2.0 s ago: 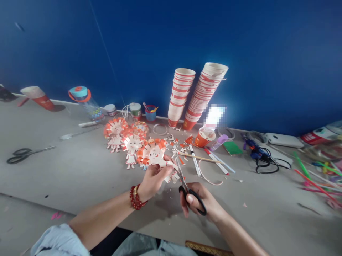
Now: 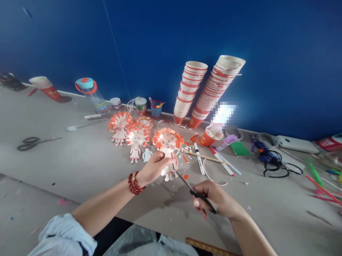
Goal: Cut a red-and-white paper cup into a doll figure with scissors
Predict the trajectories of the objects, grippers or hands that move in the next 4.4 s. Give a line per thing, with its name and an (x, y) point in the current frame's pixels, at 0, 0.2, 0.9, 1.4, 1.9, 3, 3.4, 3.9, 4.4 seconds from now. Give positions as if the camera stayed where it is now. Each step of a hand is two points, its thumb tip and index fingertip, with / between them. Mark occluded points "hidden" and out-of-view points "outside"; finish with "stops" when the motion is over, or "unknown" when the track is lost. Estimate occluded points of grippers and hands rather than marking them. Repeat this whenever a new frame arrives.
red-and-white paper cup doll: (168, 149) (168, 150) (168, 150) (169, 150) (169, 150) (166, 151) (168, 157) (166, 159) (167, 156)
black-handled scissors: (191, 189) (191, 189) (191, 189) (191, 190) (191, 190) (203, 172) (198, 172) (199, 172) (201, 170)
left hand: (175, 159)/(177, 169) (176, 159)/(178, 169) (176, 159)/(177, 169) (176, 159)/(178, 171) (176, 160)/(180, 171) (176, 157)/(176, 162) (180, 165)/(180, 169) stops
right hand: (191, 203)/(200, 209) (189, 202)/(199, 208) (189, 202)/(200, 208) (188, 203)/(201, 208) (189, 201)/(204, 207) (191, 179)/(190, 177) (185, 179)/(186, 179) (185, 176)/(186, 176) (189, 173)/(190, 178)

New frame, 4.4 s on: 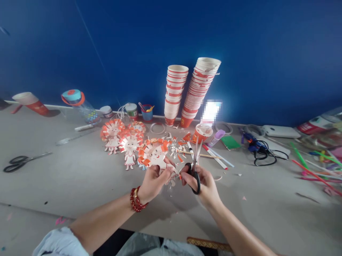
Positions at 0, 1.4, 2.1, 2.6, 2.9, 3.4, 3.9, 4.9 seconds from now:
red-and-white paper cup doll: (160, 159) (152, 157) (152, 157) (152, 156) (152, 156) (152, 155) (154, 155) (167, 158)
black-handled scissors: (193, 168) (177, 179) (177, 179) (177, 179) (177, 179) (177, 180) (188, 173) (197, 167)
left hand: (173, 167)/(172, 170) (167, 161)/(171, 165) (167, 161)/(168, 172) (168, 161)/(171, 169) (168, 161)/(172, 168) (169, 160)/(171, 166) (168, 160)/(170, 164) (169, 163)/(173, 163)
right hand: (182, 173)/(184, 178) (172, 188)/(174, 194) (171, 188)/(174, 194) (171, 188)/(174, 194) (172, 188)/(176, 196) (172, 187)/(179, 198) (179, 179)/(179, 182) (185, 172)/(183, 172)

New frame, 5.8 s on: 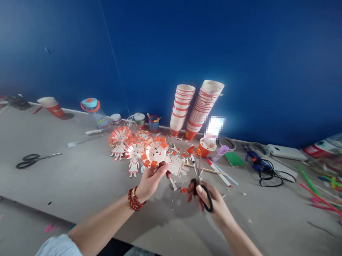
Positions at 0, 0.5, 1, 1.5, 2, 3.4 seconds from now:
red-and-white paper cup doll: (164, 158) (165, 159) (167, 162) stops
black-handled scissors: (199, 182) (185, 196) (186, 194) stops
left hand: (167, 165)/(168, 172) (169, 168)/(172, 177) (172, 171)/(175, 180) (173, 172)/(176, 180) (175, 174)/(178, 183) (174, 173)/(177, 183)
right hand: (196, 185)/(191, 192) (183, 207)/(180, 213) (184, 204)/(182, 212) (184, 205)/(179, 209) (184, 204)/(179, 208) (184, 201)/(185, 212)

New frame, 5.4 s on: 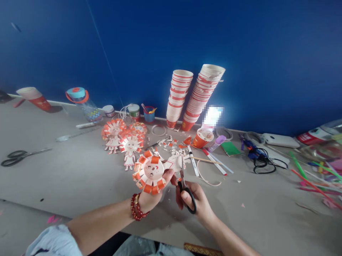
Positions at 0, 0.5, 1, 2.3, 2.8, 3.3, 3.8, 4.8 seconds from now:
red-and-white paper cup doll: (159, 169) (160, 171) (156, 156) (161, 158) stops
left hand: (172, 168)/(173, 184) (174, 170)/(174, 183) (162, 160)/(171, 171) (167, 165)/(171, 175) (168, 165)/(170, 172) (168, 165)/(166, 171) (168, 165)/(169, 170) (168, 164)/(169, 169)
right hand: (181, 193)/(180, 202) (182, 192)/(178, 202) (186, 197)/(185, 203) (186, 198)/(189, 207) (186, 198)/(190, 206) stops

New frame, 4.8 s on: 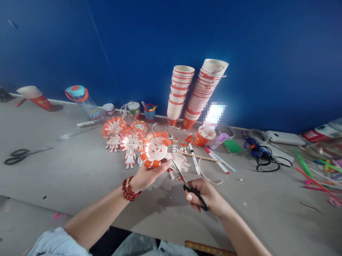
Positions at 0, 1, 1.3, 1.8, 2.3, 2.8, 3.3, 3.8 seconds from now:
red-and-white paper cup doll: (163, 154) (164, 154) (164, 154) (165, 152) (166, 152) (169, 154) (169, 154) (172, 153)

